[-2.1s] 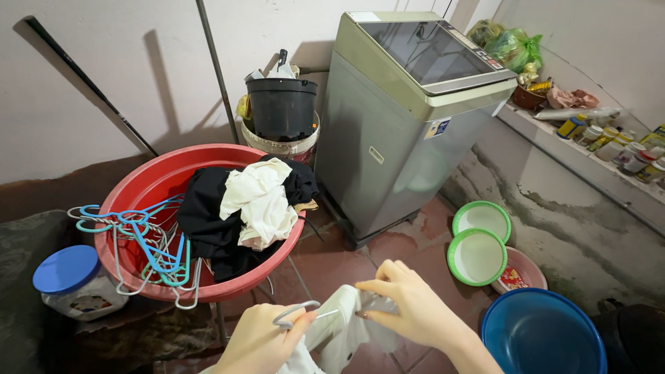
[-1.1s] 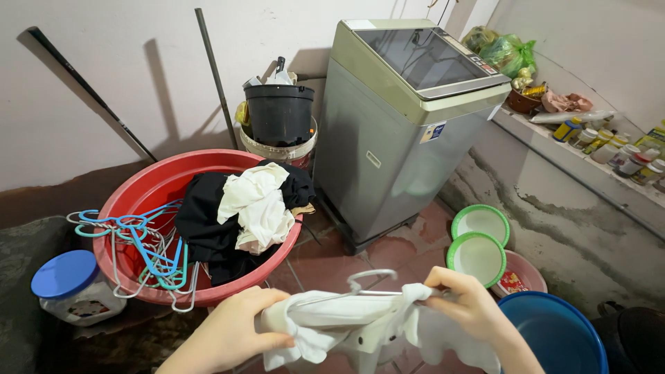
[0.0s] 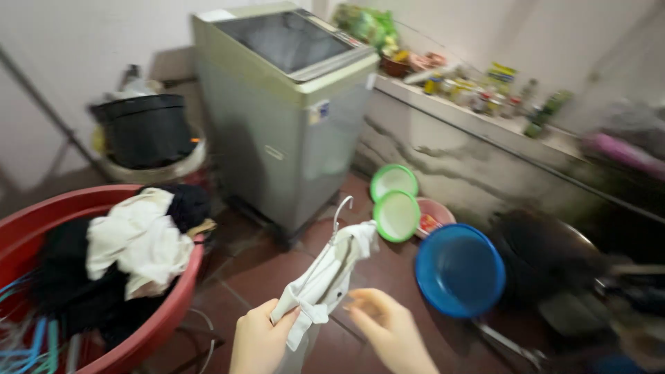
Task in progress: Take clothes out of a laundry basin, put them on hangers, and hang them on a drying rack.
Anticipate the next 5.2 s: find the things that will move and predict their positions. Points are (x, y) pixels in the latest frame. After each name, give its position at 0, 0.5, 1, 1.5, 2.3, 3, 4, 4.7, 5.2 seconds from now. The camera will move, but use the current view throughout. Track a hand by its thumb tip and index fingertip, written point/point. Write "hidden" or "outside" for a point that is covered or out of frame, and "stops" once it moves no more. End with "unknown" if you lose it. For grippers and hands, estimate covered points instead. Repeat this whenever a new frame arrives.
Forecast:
white collared shirt: (320, 286) (363, 327) outside outside outside outside outside hidden hidden
white wire hanger: (335, 235) (436, 282) outside outside outside outside hidden hidden hidden
left hand: (294, 313)/(281, 332) outside/(378, 365) outside outside outside outside outside unknown
right hand: (352, 312)/(348, 298) (378, 320)/(378, 340) outside outside unknown

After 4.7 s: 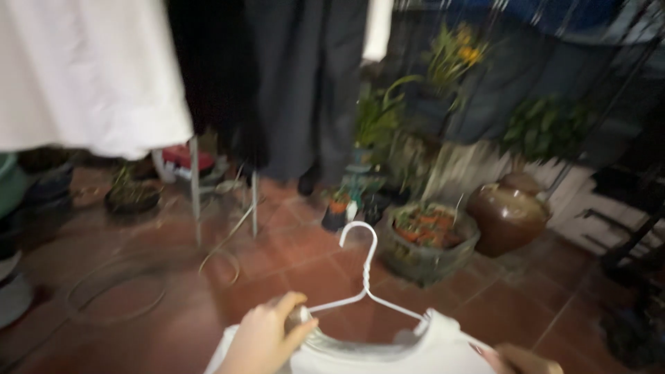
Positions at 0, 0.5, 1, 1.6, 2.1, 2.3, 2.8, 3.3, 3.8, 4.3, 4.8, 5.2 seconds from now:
white collared shirt: (374, 355) (435, 197) (469, 110) (473, 17) outside outside outside (493, 4) (493, 4) hidden hidden hidden
white wire hanger: (366, 291) (447, 134) (495, 41) outside outside outside outside outside hidden hidden hidden hidden

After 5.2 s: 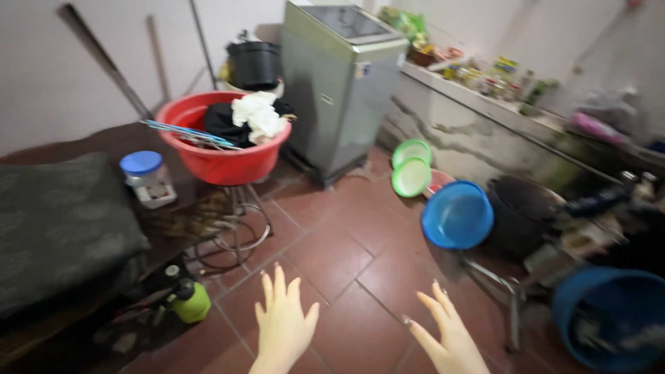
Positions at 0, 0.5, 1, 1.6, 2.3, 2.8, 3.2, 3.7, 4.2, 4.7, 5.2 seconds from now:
small white top: (256, 110) (256, 110) (256, 110) (256, 110) (256, 111) (244, 81) (244, 70) (238, 56) (240, 69) (246, 66) (237, 64)
left hand: (316, 307)/(297, 282) (233, 219)/(217, 210) (223, 176)/(212, 173) (222, 137)/(213, 136) (236, 143)/(233, 145) (249, 120)/(230, 112) (239, 81)/(240, 81) (219, 58)/(214, 61) (222, 73)/(226, 73) (242, 96)/(242, 104) (208, 76)/(209, 81)
right hand: (411, 327)/(419, 295) (307, 216)/(315, 194) (277, 161)/(279, 149) (273, 121)/(274, 115) (266, 115)/(265, 115) (252, 73)/(252, 75) (248, 57)/(249, 61) (254, 51)/(252, 55) (245, 52)/(245, 58) (243, 33)/(252, 44) (255, 30)/(261, 40)

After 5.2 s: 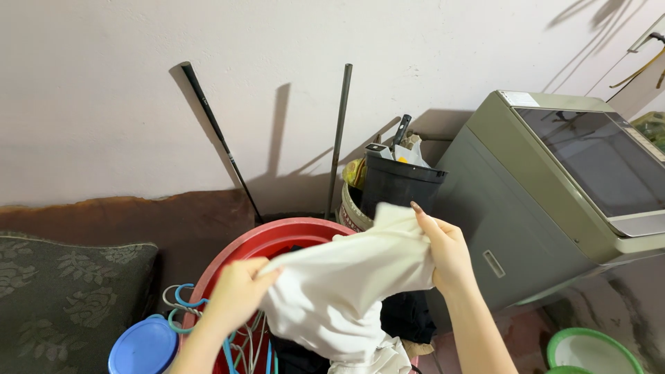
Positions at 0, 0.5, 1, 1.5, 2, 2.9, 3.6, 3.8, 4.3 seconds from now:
small white top: (343, 286) (348, 268) (354, 220) (357, 232) (351, 261) (321, 304) (334, 301) (336, 301) (322, 298)
left hand: (279, 271)/(273, 291) (317, 268)/(303, 265) (357, 264)/(327, 272) (312, 254)/(323, 249) (323, 279)/(311, 294) (307, 300)/(304, 301) (289, 294)/(284, 272) (276, 305)/(271, 294) (244, 280)/(257, 282)
right hand: (417, 207)/(422, 240) (406, 199)/(385, 192) (408, 183)/(385, 209) (445, 185)/(428, 176) (423, 218)/(411, 216) (357, 278)/(340, 275) (372, 261)/(358, 251) (383, 257)/(366, 249) (394, 244)/(380, 241)

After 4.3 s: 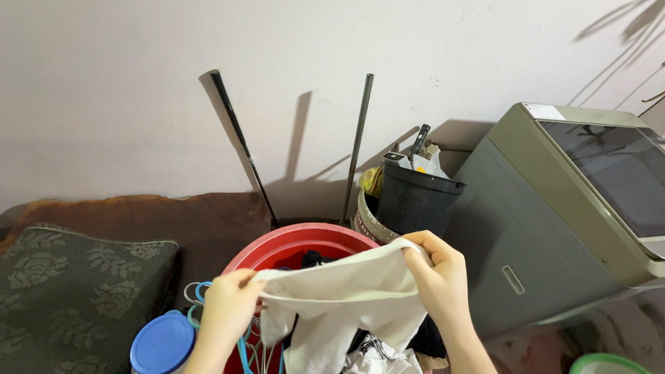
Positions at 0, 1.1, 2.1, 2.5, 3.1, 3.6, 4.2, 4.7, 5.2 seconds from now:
small white top: (338, 303) (249, 291) (220, 264) (224, 259) (238, 269) (262, 298) (272, 301) (258, 306) (257, 315)
blue plastic hanger: (239, 338) (239, 338) (248, 341) (275, 336) (355, 319) (427, 291) (393, 285) (333, 290) (326, 291)
left hand: (261, 281)/(274, 284) (216, 262)/(198, 277) (183, 204)/(157, 234) (192, 179)/(163, 211) (224, 210)/(207, 229) (272, 242)/(248, 248) (279, 246)/(268, 260) (298, 263)/(290, 282) (313, 283)/(280, 287)
right hand: (412, 254)/(397, 250) (304, 297)/(303, 280) (276, 361)/(275, 361) (327, 368)/(336, 363) (448, 338)/(447, 349) (521, 328)/(518, 344) (475, 321)/(473, 333) (397, 316)/(395, 321) (389, 310)/(389, 318)

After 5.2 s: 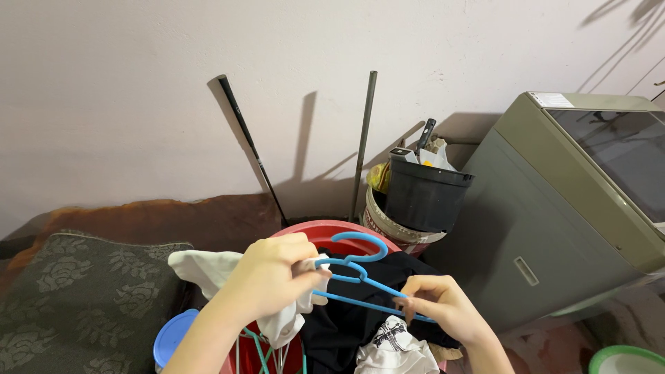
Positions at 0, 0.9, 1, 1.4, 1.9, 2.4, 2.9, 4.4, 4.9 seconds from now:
small white top: (275, 306) (279, 307) (280, 312) (275, 304) (287, 307) (284, 308) (310, 314) (301, 283) outside
blue plastic hanger: (341, 277) (325, 253) (326, 257) (291, 259) (261, 266) (263, 268) (317, 267) (309, 208) (231, 347)
left hand: (327, 275)/(295, 279) (309, 245)/(273, 274) (310, 251)/(275, 279) (276, 254)/(245, 281) (244, 266)/(228, 290) (249, 271)/(219, 295) (301, 271)/(276, 295) (180, 310)/(155, 292) outside
right hand: (402, 300)/(402, 308) (306, 288)/(312, 286) (309, 276)/(315, 285) (349, 268)/(338, 267) (398, 252)/(385, 249) (393, 251)/(392, 263) (343, 269)/(357, 282) (391, 217)/(400, 226) unknown

